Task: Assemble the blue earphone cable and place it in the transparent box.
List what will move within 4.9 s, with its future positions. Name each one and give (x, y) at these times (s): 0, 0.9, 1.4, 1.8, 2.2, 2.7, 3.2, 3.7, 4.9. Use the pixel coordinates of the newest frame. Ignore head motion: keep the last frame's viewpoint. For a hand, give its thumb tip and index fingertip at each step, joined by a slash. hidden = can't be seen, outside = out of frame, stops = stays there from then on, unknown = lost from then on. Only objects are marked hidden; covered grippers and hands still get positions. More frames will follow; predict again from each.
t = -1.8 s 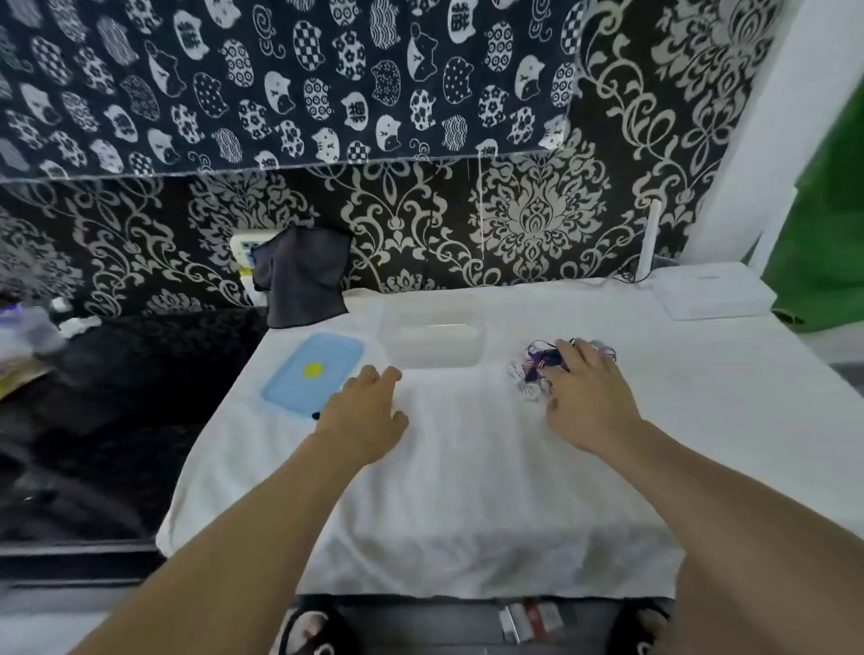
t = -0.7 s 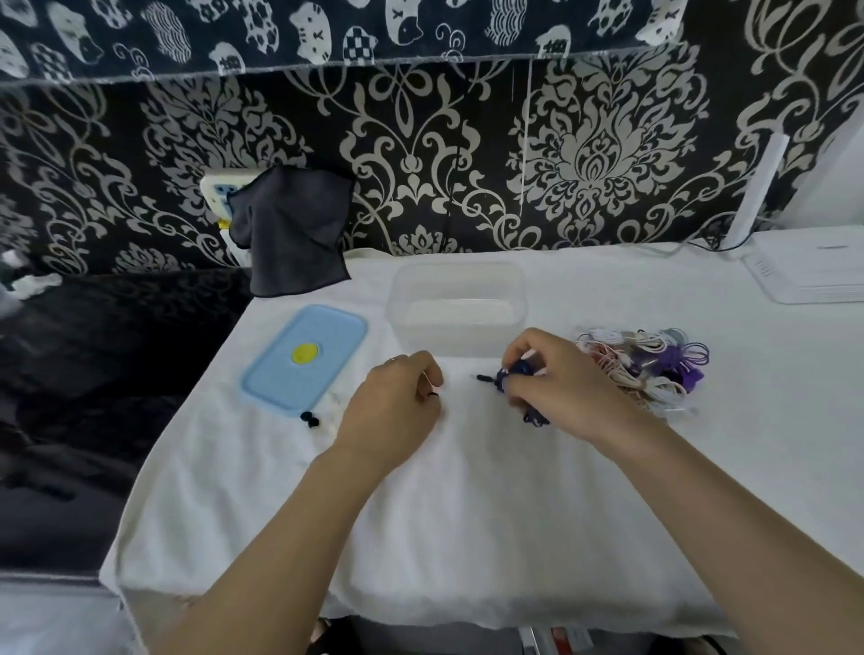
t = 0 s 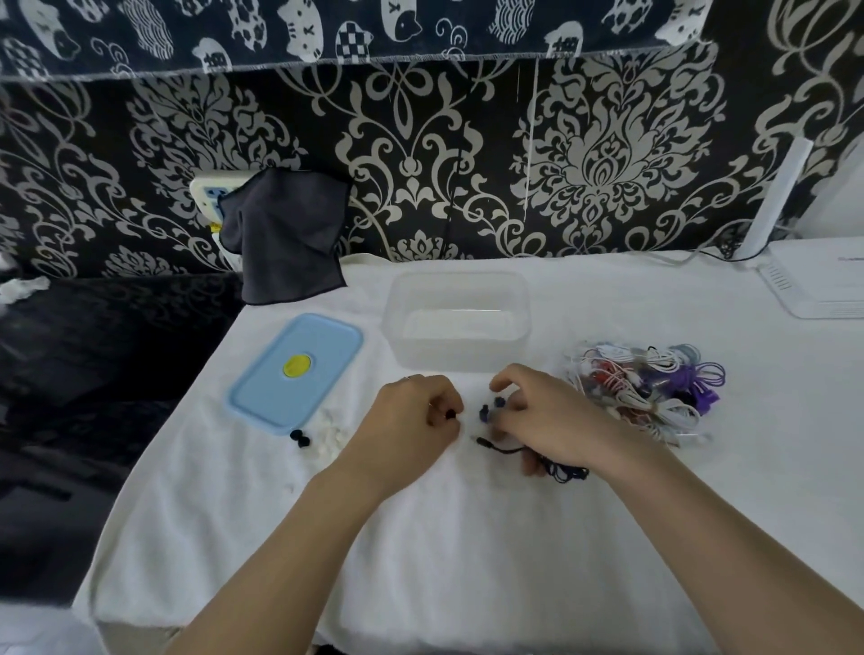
dark blue earphone cable: (547, 458) (526, 455) (514, 457) (509, 454) (511, 453) (507, 451) (502, 451) (500, 455) (477, 464)
black ear tip: (450, 413) (441, 401) (439, 389) (438, 385) (439, 378) (434, 369) (437, 364) (435, 370) (441, 359)
left hand: (446, 419)/(460, 415) (433, 413)/(446, 403) (425, 408)/(443, 392) (422, 404)/(440, 380) (428, 395)/(444, 376) (433, 381)/(437, 371) (430, 374)/(433, 367) (428, 378)/(431, 375) (435, 368)/(431, 370)
right hand: (492, 409)/(490, 391) (476, 383)/(453, 382) (456, 380)/(448, 381) (456, 375)/(460, 383) (455, 371)/(459, 384) (451, 369)/(458, 387) (450, 364)/(453, 379) (449, 367)/(453, 382) (450, 357)/(455, 383)

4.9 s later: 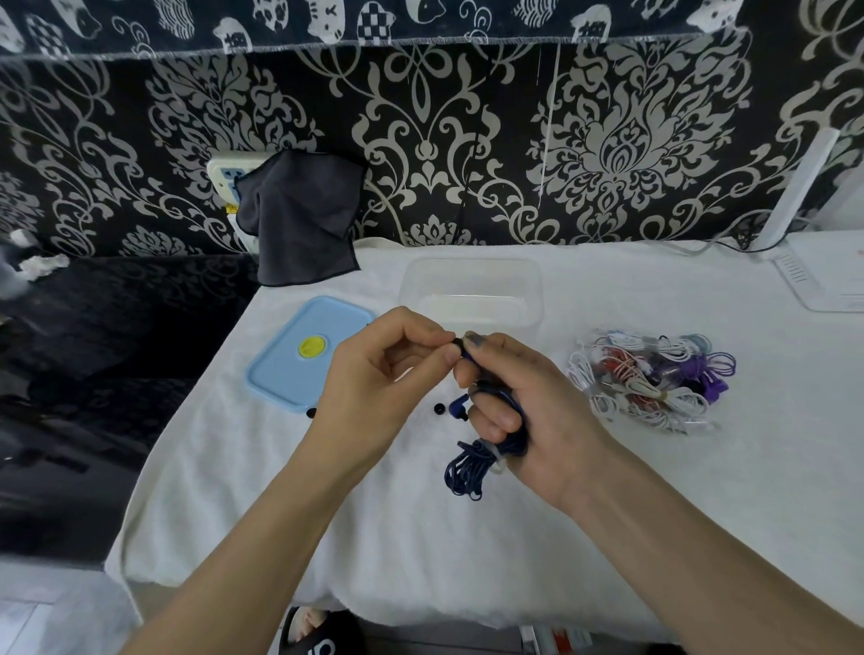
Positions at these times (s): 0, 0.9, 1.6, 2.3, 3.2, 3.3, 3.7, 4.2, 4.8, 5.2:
dark blue earphone cable: (490, 444) (486, 457) (486, 462) (483, 451) (491, 465) (492, 464) (487, 462) (491, 461) (491, 433) (490, 426)
left hand: (451, 352)/(448, 353) (450, 362)/(434, 365) (453, 364)/(435, 363) (454, 345)/(444, 353) (453, 356)/(444, 355) (454, 359)/(447, 349) (447, 360)/(454, 347) (448, 361)/(450, 352) (449, 386)/(441, 380) (441, 372)/(441, 372)
right hand: (467, 341)/(472, 366) (464, 345)/(472, 378) (465, 343)/(480, 393) (465, 332)/(464, 372) (466, 338)/(493, 393) (463, 338)/(489, 395) (459, 346)/(465, 370) (462, 343)/(492, 386) (469, 330)/(453, 337) (474, 334)/(457, 310)

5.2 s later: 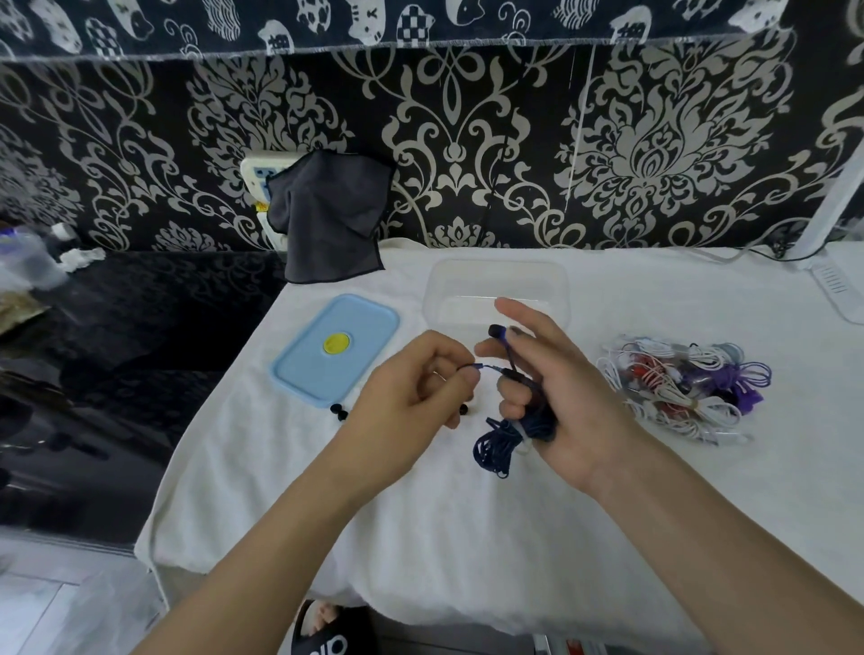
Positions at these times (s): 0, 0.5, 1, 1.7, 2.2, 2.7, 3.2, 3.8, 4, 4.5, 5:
dark blue earphone cable: (517, 427) (509, 440) (519, 439) (521, 436) (520, 435) (513, 438) (512, 443) (507, 444) (504, 449) stops
black ear tip: (463, 409) (463, 409) (461, 409) (463, 371) (460, 363) (458, 358) (465, 356) (470, 345) (473, 347) stops
left hand: (469, 371)/(469, 371) (449, 357)/(463, 355) (457, 415)/(464, 410) (465, 382)/(469, 376) (452, 372)/(466, 364) (456, 372)/(461, 360) (459, 370)/(454, 357) (466, 358)/(454, 360) (467, 356)/(465, 355) (473, 361)/(458, 363) (475, 356)/(470, 341)
right hand: (502, 334)/(486, 310) (471, 359)/(468, 360) (488, 367)/(486, 368) (481, 362)/(479, 364) (477, 360)/(479, 367) (469, 364)/(478, 370) (474, 369)/(488, 375) (479, 354)/(493, 366) (480, 353)/(490, 365) (480, 353)/(492, 371) (484, 342)/(479, 358)

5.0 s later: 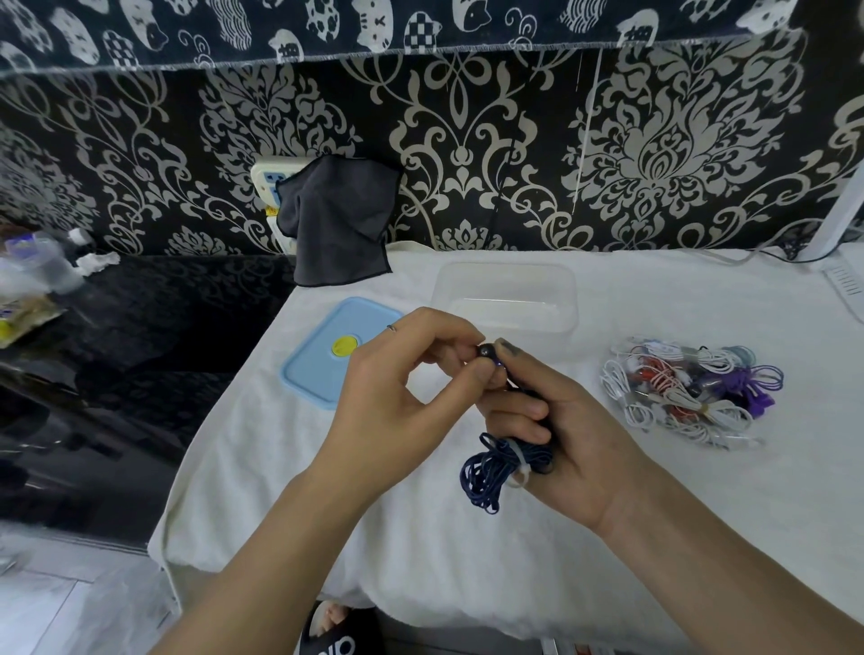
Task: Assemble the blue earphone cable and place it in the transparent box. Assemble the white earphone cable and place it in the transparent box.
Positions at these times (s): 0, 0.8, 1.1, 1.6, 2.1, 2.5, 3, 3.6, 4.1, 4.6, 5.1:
dark blue earphone cable: (512, 455) (506, 455) (508, 457) (519, 406) (481, 310) (456, 311) (449, 316) (470, 308) stops
white earphone cable: (614, 375) (614, 375) (614, 375) hidden hidden hidden hidden (619, 382) (621, 391) (595, 392) (583, 408)
black ear tip: (485, 351) (483, 356) (484, 354) (498, 336) hidden hidden hidden hidden hidden hidden hidden
left hand: (482, 359)/(477, 345) (479, 362)/(482, 352) (480, 365)/(481, 353) (425, 304)/(430, 281) (435, 325)/(433, 293) (432, 321)/(433, 288) (430, 323)/(434, 289) (524, 389)/(522, 364) (551, 438)/(541, 400) (576, 408)/(557, 325) (503, 410)/(497, 443)
right hand: (491, 345)/(486, 361) (492, 346)/(467, 348) (489, 346)/(474, 354) (507, 338)/(502, 339) (462, 273)/(466, 267) (446, 282)/(465, 279) (457, 298)/(453, 315) (636, 386)/(625, 376) (619, 409)/(625, 375) (595, 388)/(570, 373) (524, 366)/(519, 376)

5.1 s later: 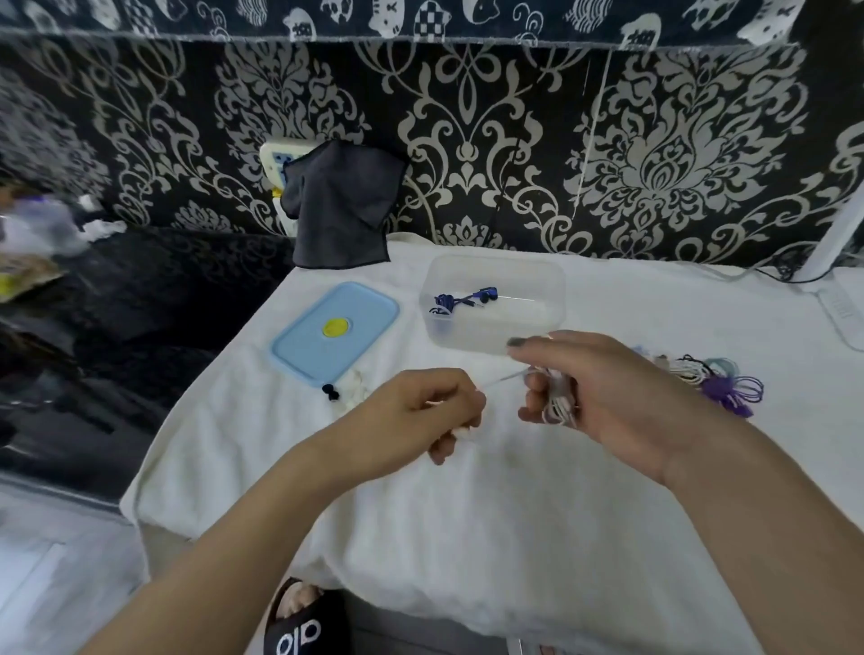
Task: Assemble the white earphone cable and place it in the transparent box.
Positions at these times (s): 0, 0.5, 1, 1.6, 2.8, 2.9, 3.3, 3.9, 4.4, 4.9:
white earphone cable: (555, 396) (483, 408) (405, 390) hidden hidden (430, 412) (497, 446) (491, 434) (482, 419) (484, 415)
white ear tip: hidden hidden hidden hidden hidden hidden hidden (404, 397) (413, 373) (414, 363)
left hand: (478, 394)/(469, 426) (426, 379)/(417, 415) (398, 370)/(395, 402) (341, 412)/(346, 401) (363, 404)/(365, 403) (366, 400)/(366, 401) (398, 428)/(410, 418) (394, 407)/(400, 392) (410, 386)/(400, 369) (417, 368)/(408, 361)
right hand: (501, 350)/(498, 362) (464, 428)/(456, 419) (403, 393)/(403, 385) (404, 399)/(396, 396) (421, 378)/(410, 390) (422, 377)/(410, 387) (445, 377)/(430, 387) (436, 377)/(421, 380) (435, 362)/(421, 362) (436, 354)/(427, 357)

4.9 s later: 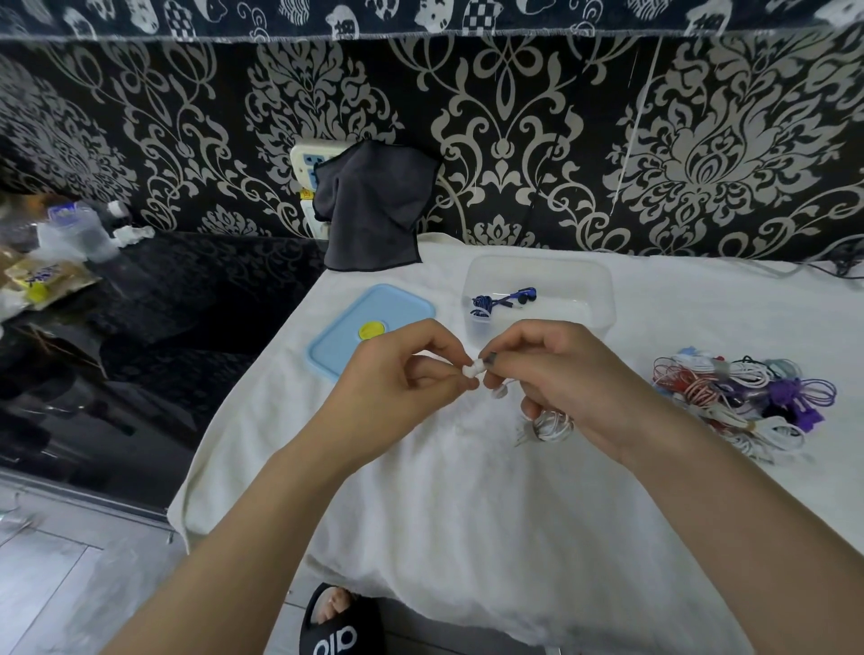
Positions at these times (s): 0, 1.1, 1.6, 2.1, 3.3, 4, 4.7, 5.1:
white earphone cable: (547, 424) (531, 433) (496, 434) (492, 440) (483, 435) (512, 424) (531, 444) (542, 437)
white ear tip: (471, 370) (486, 356) (478, 336) (481, 343) (477, 339) hidden hidden hidden
left hand: (474, 375)/(465, 367) (485, 368)/(482, 353) (476, 341)/(469, 336) (471, 345)/(472, 338) (460, 322)/(463, 340) (471, 350)/(468, 357) (451, 432)/(460, 420) (468, 387)/(467, 382)
right hand: (491, 360)/(481, 363) (499, 360)/(492, 358) (484, 346)/(488, 349) (478, 350)/(449, 351) (479, 350)/(485, 349) (498, 354)/(481, 336) (493, 372)/(476, 363) (492, 370)/(481, 361)

